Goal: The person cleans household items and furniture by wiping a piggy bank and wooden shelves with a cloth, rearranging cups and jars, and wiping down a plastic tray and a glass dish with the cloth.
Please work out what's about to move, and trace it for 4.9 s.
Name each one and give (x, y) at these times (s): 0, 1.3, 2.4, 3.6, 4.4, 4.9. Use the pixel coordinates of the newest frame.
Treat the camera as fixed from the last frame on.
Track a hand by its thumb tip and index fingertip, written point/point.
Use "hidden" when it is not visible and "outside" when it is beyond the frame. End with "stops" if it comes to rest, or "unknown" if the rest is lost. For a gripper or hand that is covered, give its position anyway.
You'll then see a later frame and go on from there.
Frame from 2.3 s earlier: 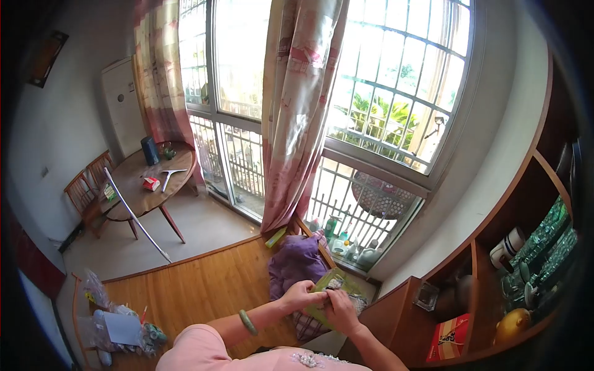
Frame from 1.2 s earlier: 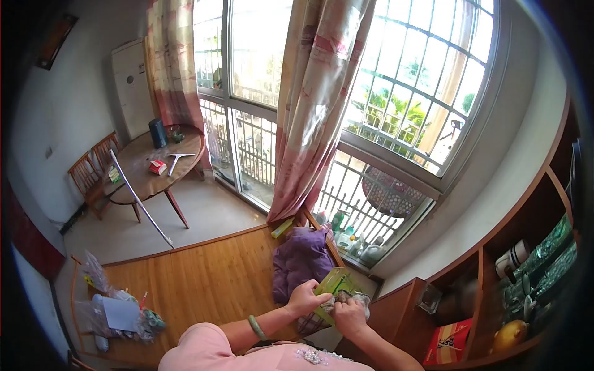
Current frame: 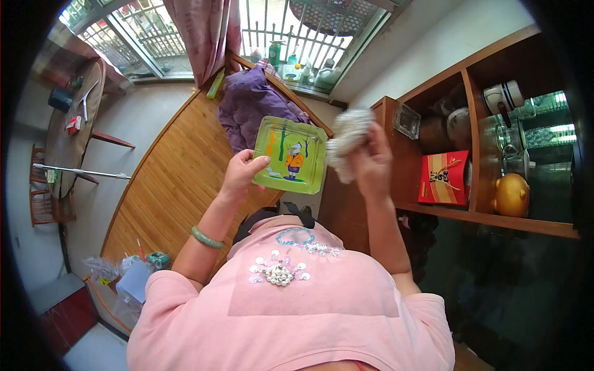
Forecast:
green plastic case with cartoon print: (290, 156) (306, 184) (292, 170) (298, 139) (294, 170) (221, 214)
grey-white cleaning cloth: (348, 141) (289, 137) (284, 132) (323, 126) (272, 139) (223, 170)
left hand: (267, 157)/(266, 158) (285, 164)/(287, 161) (282, 158)/(275, 151) (283, 145)/(276, 141) (272, 179)/(266, 173) (225, 231)/(216, 234)
right hand: (350, 145)/(357, 122) (310, 145)/(298, 124) (300, 134)/(298, 120) (330, 125)/(340, 118) (272, 144)/(265, 113) (222, 176)/(217, 156)

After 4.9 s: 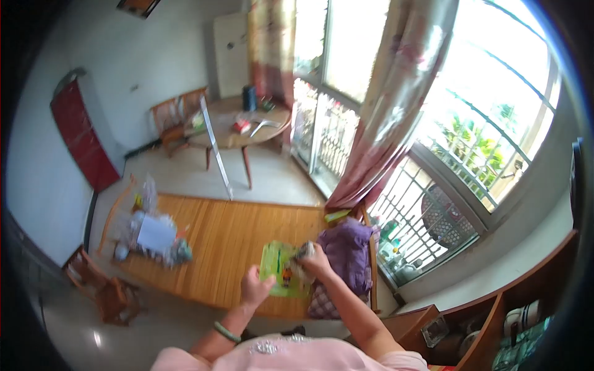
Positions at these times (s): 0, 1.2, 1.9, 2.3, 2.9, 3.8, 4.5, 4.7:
green plastic case with cartoon print: (281, 270) (66, 294) hidden hidden hidden hidden hidden hidden
grey-white cleaning cloth: (303, 257) (82, 289) (55, 317) hidden hidden hidden hidden hidden
left hand: (273, 278)/(265, 275) (68, 303)/(59, 300) unknown
right hand: (299, 258)/(307, 248) (80, 292)/(78, 278) (53, 316)/(49, 306) unknown

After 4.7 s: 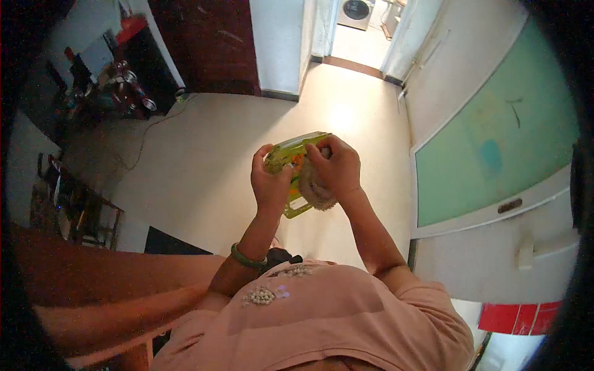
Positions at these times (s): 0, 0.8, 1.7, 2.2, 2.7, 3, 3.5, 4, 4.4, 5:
green plastic case with cartoon print: (295, 165) (204, 94) (110, 154) (82, 194) (61, 227) (63, 249) (69, 278) (65, 289) (56, 283) (48, 267)
grey-white cleaning cloth: (315, 185) (218, 103) (107, 147) (76, 193) (64, 222) (69, 244) (68, 257) (69, 286) (65, 282) (56, 267)
left hand: (287, 169)/(271, 148) (203, 101)/(189, 94) (106, 154)/(102, 160) (81, 200)/(81, 207) (63, 230)/(63, 239) (64, 253)/(64, 262) (69, 284)/(70, 288) (65, 290)/(67, 297) (57, 284)/(56, 289) (49, 269)/(48, 272)
right hand: (310, 147)/(320, 148) (212, 83)/(217, 81) (96, 146)/(96, 146) (82, 188)/(78, 191) (68, 224)/(66, 224) (68, 246)/(69, 250) (64, 255)/(64, 254) (67, 285)/(64, 282) (61, 280)/(63, 280) (54, 266)/(55, 268)

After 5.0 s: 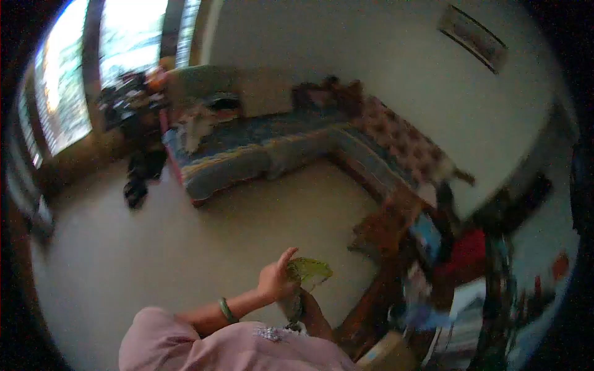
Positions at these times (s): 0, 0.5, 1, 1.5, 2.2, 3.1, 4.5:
green plastic case with cartoon print: (308, 274) (328, 192) (360, 151) (352, 119) (329, 113) (345, 111) (347, 123)
grey-white cleaning cloth: (294, 307) (331, 187) (360, 146) (349, 124) (330, 114) (347, 111) (351, 125)
left hand: (297, 279)/(292, 252) (325, 178)/(316, 180) (359, 139)/(351, 142) (348, 116)/(342, 116) (326, 111)/(322, 112) (346, 108)/(344, 110) (351, 122)/(348, 124)
right hand: (300, 296)/(295, 290) (326, 194)/(329, 184) (358, 145)/(358, 146) (350, 125)/(349, 124) (337, 115)/(336, 115) (343, 139)/(342, 140) (376, 141)/(377, 141)

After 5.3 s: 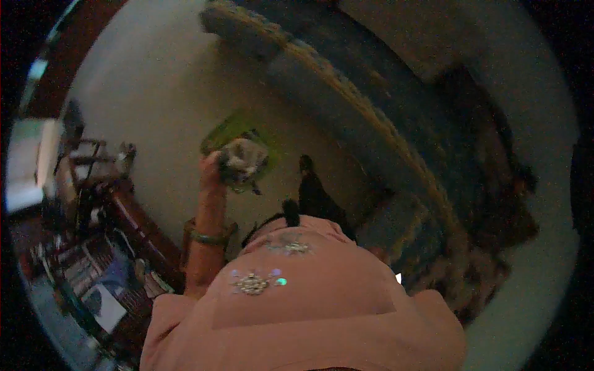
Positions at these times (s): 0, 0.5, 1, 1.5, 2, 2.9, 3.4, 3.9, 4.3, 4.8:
green plastic case with cartoon print: (239, 147) (202, 125) (107, 78) (80, 78) (64, 95) (50, 112) (41, 130) (38, 133) (30, 138) (28, 156)
grey-white cleaning cloth: (243, 161) (211, 132) (102, 84) (75, 82) (63, 100) (50, 115) (38, 124) (43, 116) (28, 135) (29, 153)
left hand: (217, 154)/(220, 148) (191, 136)/(186, 136) (98, 90)/(100, 93) (72, 87)/(71, 92) (58, 103)/(60, 105) (46, 118)/(47, 119) (38, 135)/(39, 138) (35, 139)/(36, 140) (28, 143)/(29, 145) (27, 159)/(28, 162)
right hand: (380, 246)/(384, 247) (233, 117)/(226, 108) (107, 87)/(101, 82) (81, 79)/(78, 80) (66, 98)/(60, 101) (51, 114)/(49, 115) (39, 122)/(38, 123) (41, 117)/(41, 116) (27, 133)/(28, 135) (28, 152)/(28, 152)

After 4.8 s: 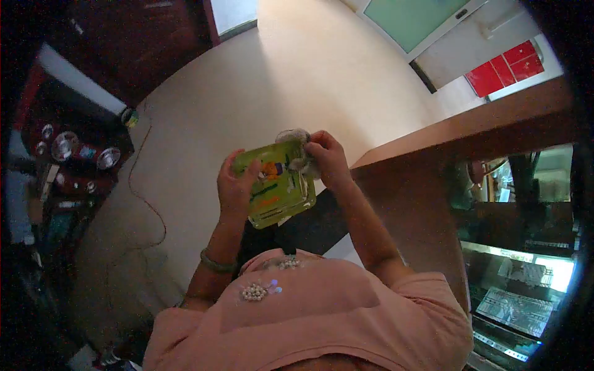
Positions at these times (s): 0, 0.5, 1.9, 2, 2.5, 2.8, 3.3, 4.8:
green plastic case with cartoon print: (275, 184) (348, 75) (344, 43) (334, 49) (438, 49) (467, 82) (494, 157) (502, 257)
grey-white cleaning cloth: (299, 151) (375, 76) (342, 76) (328, 81) (403, 63) (451, 99) (477, 157) (456, 305)
left hand: (259, 162)/(247, 153) (345, 54)/(332, 44) (340, 42)/(343, 29) (326, 50)/(331, 34) (430, 45)/(432, 34) (465, 79)/(470, 74) (496, 154)/(499, 156) (506, 255)/(507, 253)
right hand: (310, 146)/(309, 144) (385, 64)/(384, 66) (349, 72)/(347, 72) (338, 78)/(336, 77) (410, 55)/(406, 54) (453, 97)/(456, 105) (482, 162)/(481, 164) (456, 304)/(454, 307)

